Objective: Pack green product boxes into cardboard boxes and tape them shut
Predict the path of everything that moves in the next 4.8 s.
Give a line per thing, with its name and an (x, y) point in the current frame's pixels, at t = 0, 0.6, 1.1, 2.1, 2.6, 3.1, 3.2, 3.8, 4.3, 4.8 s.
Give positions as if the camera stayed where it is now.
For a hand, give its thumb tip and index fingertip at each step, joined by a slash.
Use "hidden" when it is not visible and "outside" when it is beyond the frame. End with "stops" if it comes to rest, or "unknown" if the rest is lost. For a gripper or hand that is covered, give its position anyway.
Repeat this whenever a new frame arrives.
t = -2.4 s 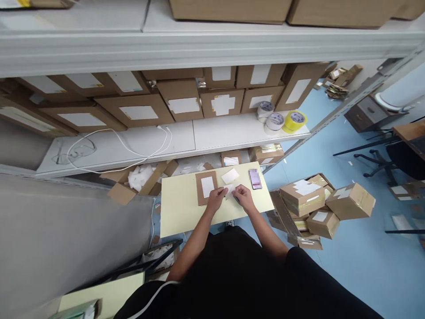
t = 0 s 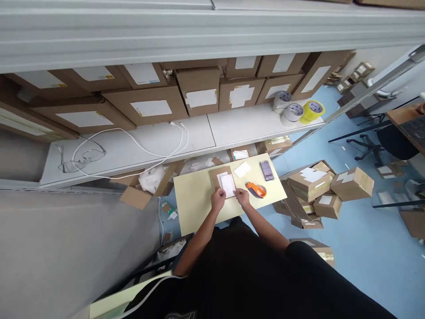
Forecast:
small sealed cardboard box: (222, 182) (222, 182) (222, 182) (207, 187) (223, 188) (296, 200) (311, 209) (384, 241) (304, 232) (304, 232)
left hand: (224, 194)/(225, 194) (226, 195)/(227, 193) (231, 193)/(227, 183) (208, 198)/(203, 190) (220, 202)/(216, 189) (287, 205)/(284, 195) (303, 214)/(301, 203) (382, 232)/(381, 221) (346, 215)/(345, 208) (294, 194)/(291, 185)
right hand: (233, 190)/(235, 192) (235, 193)/(237, 190) (235, 192)/(237, 191) (216, 201)/(217, 194) (227, 201)/(231, 194) (296, 215)/(295, 210) (311, 223)/(309, 218) (380, 254)/(377, 254) (355, 228)/(352, 223) (309, 199)/(309, 191)

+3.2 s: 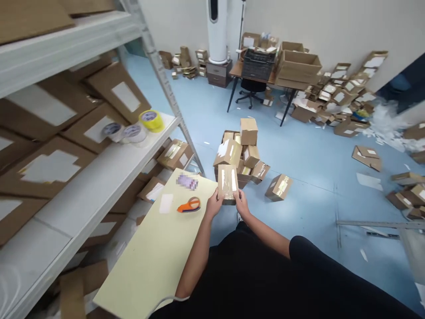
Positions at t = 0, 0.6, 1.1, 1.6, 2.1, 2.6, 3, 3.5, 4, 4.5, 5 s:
small sealed cardboard box: (228, 183) (276, 156) (270, 180) (270, 180) (270, 180) (270, 180) (270, 180) (270, 180) (270, 180) hidden hidden
orange and blue tape dispenser: (189, 206) (189, 206) (189, 206) (189, 206) (192, 208) (195, 209) (188, 203) (176, 197) (158, 211) (151, 189) (128, 171)
left hand: (223, 194)/(219, 187) (267, 154)/(264, 147) (247, 164)/(244, 159) (205, 189)/(200, 183) (174, 230)/(171, 226) (172, 240)/(173, 236) (169, 225)/(169, 221) (154, 203)/(154, 196) (144, 205)/(152, 204) (116, 188)/(127, 185) (98, 203)/(41, 212)
right hand: (235, 193)/(235, 189) (285, 163)/(286, 162) (260, 164)/(259, 161) (219, 179)/(217, 172) (194, 203)/(190, 199) (200, 213)/(196, 210) (193, 207)/(195, 206) (186, 202)/(184, 194) (175, 206)/(178, 200) (163, 189)/(165, 185) (146, 172)/(143, 167)

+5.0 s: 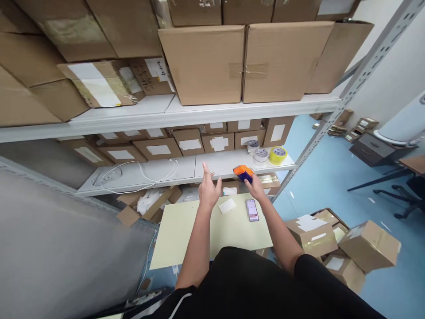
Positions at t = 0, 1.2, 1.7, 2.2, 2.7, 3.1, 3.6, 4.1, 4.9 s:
orange and blue tape dispenser: (244, 174) hidden hidden hidden hidden hidden (240, 164) stops
green product box: hidden outside outside outside outside outside outside (141, 249) (197, 224)
left hand: (222, 178)/(209, 162) (136, 285)/(126, 274) outside outside outside outside outside (141, 270)/(137, 257) (197, 240)/(194, 231)
right hand: (246, 179)/(247, 174) (155, 254)/(151, 242) outside outside outside outside outside (141, 264)/(147, 249) (198, 233)/(200, 228)

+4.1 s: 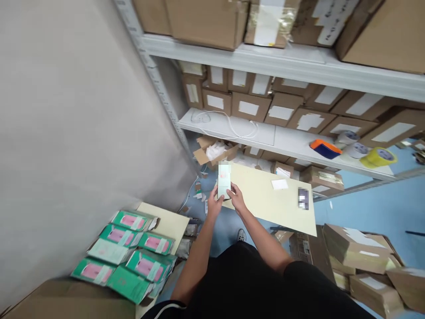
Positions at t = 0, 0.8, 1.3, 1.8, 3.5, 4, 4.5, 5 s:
green product box: (224, 180) (253, 184) (249, 186) (248, 181) (246, 175) (247, 178) (252, 180) (252, 180)
white bottle with metal lid: hidden hidden hidden (249, 180) (248, 172) (269, 159) (270, 163) (277, 165)
left hand: (222, 194)/(218, 184) (251, 195)/(248, 188) unknown
right hand: (226, 190)/(227, 182) (254, 191)/(255, 188) (251, 187)/(253, 184) (247, 185)/(253, 180) (245, 175)/(252, 169) (266, 160)/(272, 150) (271, 160)/(279, 150) (275, 180)/(280, 161)

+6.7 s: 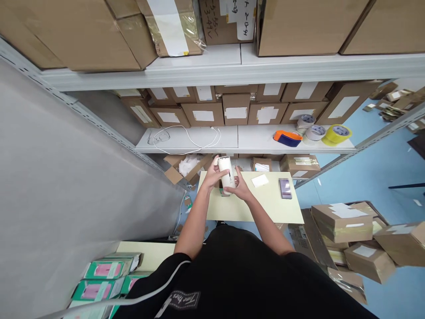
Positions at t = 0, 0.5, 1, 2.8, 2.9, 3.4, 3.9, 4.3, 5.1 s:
orange and blue tape dispenser: (288, 138) (288, 138) (288, 138) (288, 138) (288, 138) (288, 138) (288, 138) (285, 137) (278, 195)
green product box: (224, 191) (224, 189) (225, 189) (218, 184) (214, 183) (209, 176) (212, 179) stops
white bottle with metal lid: (226, 173) (224, 173) (220, 178) (217, 182) (213, 180) (210, 177) (207, 175) stops
left hand: (229, 171)/(220, 156) (228, 169)/(219, 160) (224, 179)/(220, 169) (217, 183)/(214, 179) (212, 181)/(209, 176) (208, 174)/(208, 168) (240, 168)/(243, 160) (236, 175)/(238, 167) (246, 188)/(247, 181)
right hand: (225, 188)/(236, 166) (222, 186)/(232, 167) (223, 192)/(227, 178) unknown

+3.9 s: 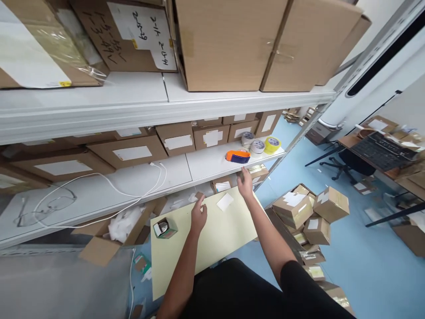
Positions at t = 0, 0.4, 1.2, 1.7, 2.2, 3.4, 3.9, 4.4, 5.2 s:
orange and blue tape dispenser: (238, 157) (237, 158) (247, 212) (254, 222) (260, 222) stops
left hand: (204, 205)/(204, 194) (203, 216)/(202, 205) (218, 228)/(217, 218) (214, 242)/(212, 232) (184, 295)/(179, 277) unknown
right hand: (237, 178)/(240, 167) (241, 162)/(239, 157) (252, 220)/(249, 219) (256, 224)/(255, 218) (209, 255)/(206, 237) unknown

